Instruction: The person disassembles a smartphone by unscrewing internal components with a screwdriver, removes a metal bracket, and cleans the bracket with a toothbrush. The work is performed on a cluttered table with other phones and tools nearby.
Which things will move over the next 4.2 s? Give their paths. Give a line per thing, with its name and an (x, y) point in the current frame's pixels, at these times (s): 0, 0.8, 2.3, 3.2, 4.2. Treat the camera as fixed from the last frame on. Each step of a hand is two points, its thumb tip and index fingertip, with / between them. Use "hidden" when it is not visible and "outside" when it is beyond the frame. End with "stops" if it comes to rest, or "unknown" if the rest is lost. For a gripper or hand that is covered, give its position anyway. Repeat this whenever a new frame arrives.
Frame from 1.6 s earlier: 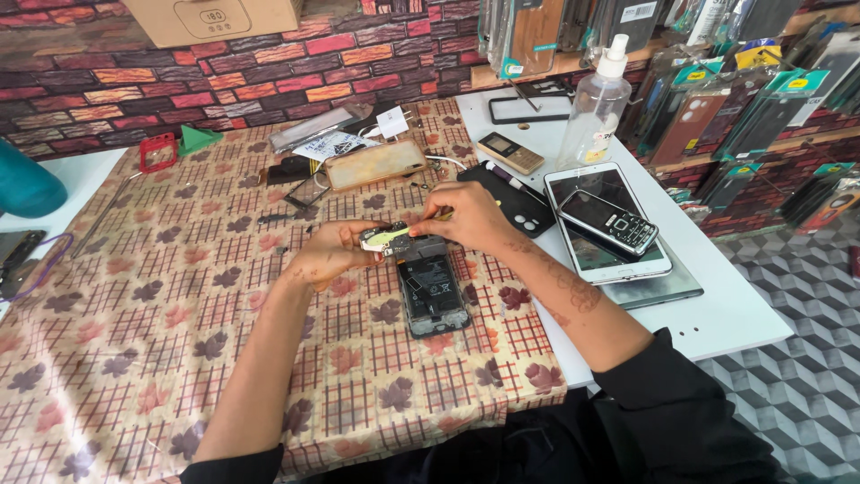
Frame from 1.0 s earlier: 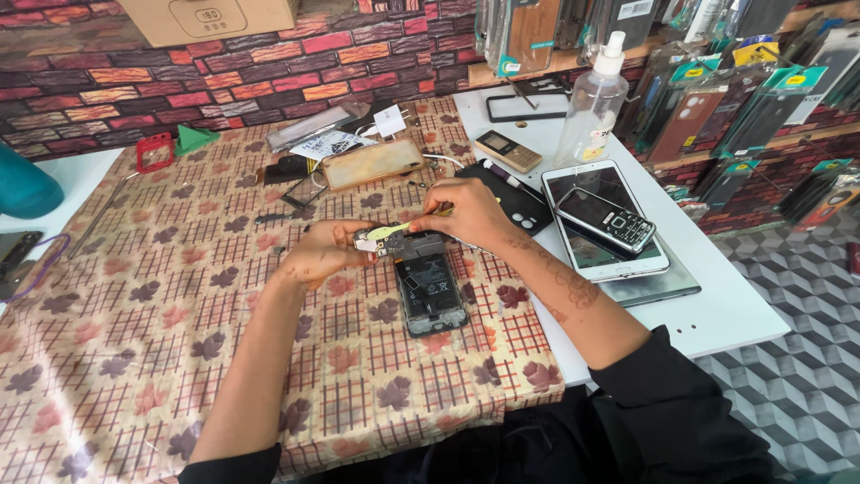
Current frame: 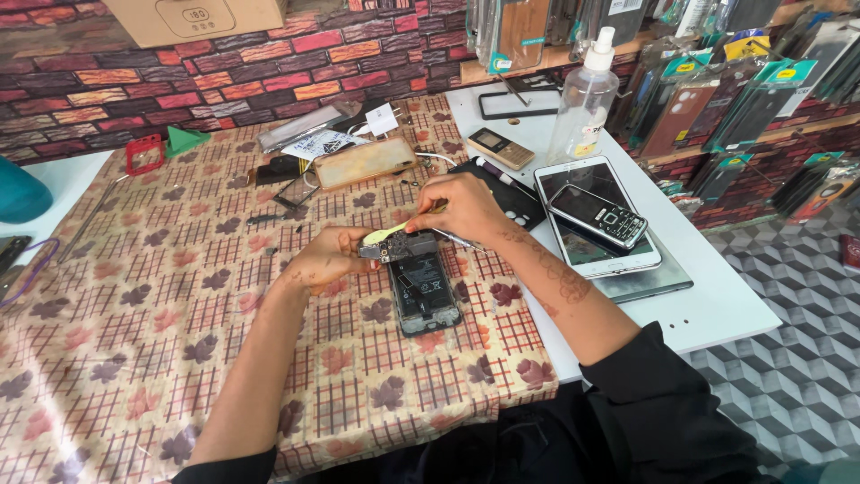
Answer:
left hand: (375, 269)/(388, 248) (373, 270)/(389, 244) (372, 266)/(387, 242) (370, 261)/(383, 239) (366, 246)/(377, 237)

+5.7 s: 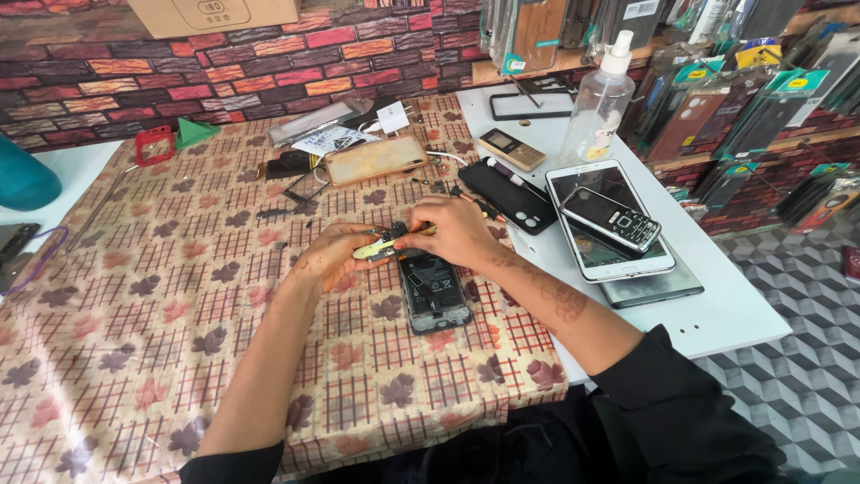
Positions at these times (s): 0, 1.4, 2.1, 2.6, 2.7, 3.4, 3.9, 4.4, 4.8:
yellow-green toothbrush: (395, 243) (428, 236) (430, 212) (432, 209) (433, 214) (437, 229) (461, 190) (460, 206) (434, 194)
small phone circuit board with metal shields: (386, 239) (386, 242) (386, 245) (385, 245) (385, 244) (385, 242) (387, 231) (373, 220) (372, 213)
left hand: (374, 235)/(384, 235) (375, 244)/(387, 235) (375, 244)/(386, 236) (374, 244)/(386, 234) (373, 245)/(386, 236) (374, 243)/(386, 235) (371, 234)/(379, 221) (356, 221)/(362, 210) (357, 220)/(363, 213)
right hand: (400, 249)/(422, 231) (433, 241)/(448, 223) (433, 219)/(455, 205) (433, 217)/(455, 203) (435, 223)/(454, 207) (439, 235)/(457, 218) (460, 193)/(479, 183) (462, 210)/(470, 202) (430, 222)/(442, 216)

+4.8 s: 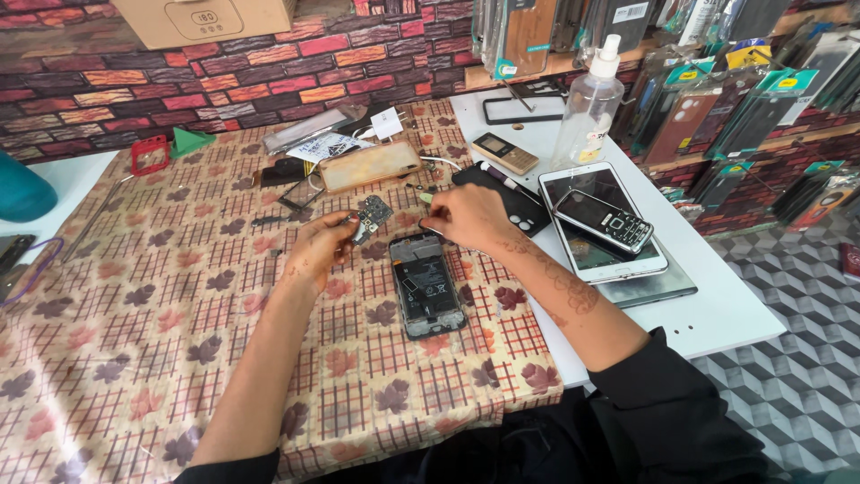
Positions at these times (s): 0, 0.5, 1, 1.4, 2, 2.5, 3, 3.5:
yellow-green toothbrush: (429, 198) (429, 198) (429, 198) (429, 198) (429, 198) (468, 213) (446, 175) (443, 241)
small phone circuit board with metal shields: (368, 218) (364, 227) (382, 222) (397, 232) (439, 211) stops
silver precision screwdriver: (426, 226) (425, 222) (437, 191) (434, 209) (487, 214) (478, 249) stops
left hand: (353, 225)/(359, 218) (344, 229)/(355, 222) (377, 240)/(380, 223) (389, 242)/(390, 227) (410, 285)/(405, 250) (406, 288)/(394, 231) (405, 293)/(387, 238) (405, 293)/(387, 241)
right hand: (425, 226)/(437, 220) (432, 232)/(430, 216) (452, 217)/(442, 179) (406, 219)/(416, 199) (455, 198)/(464, 189) (470, 229)/(477, 213) (456, 188)/(462, 176) (467, 243)/(461, 233)

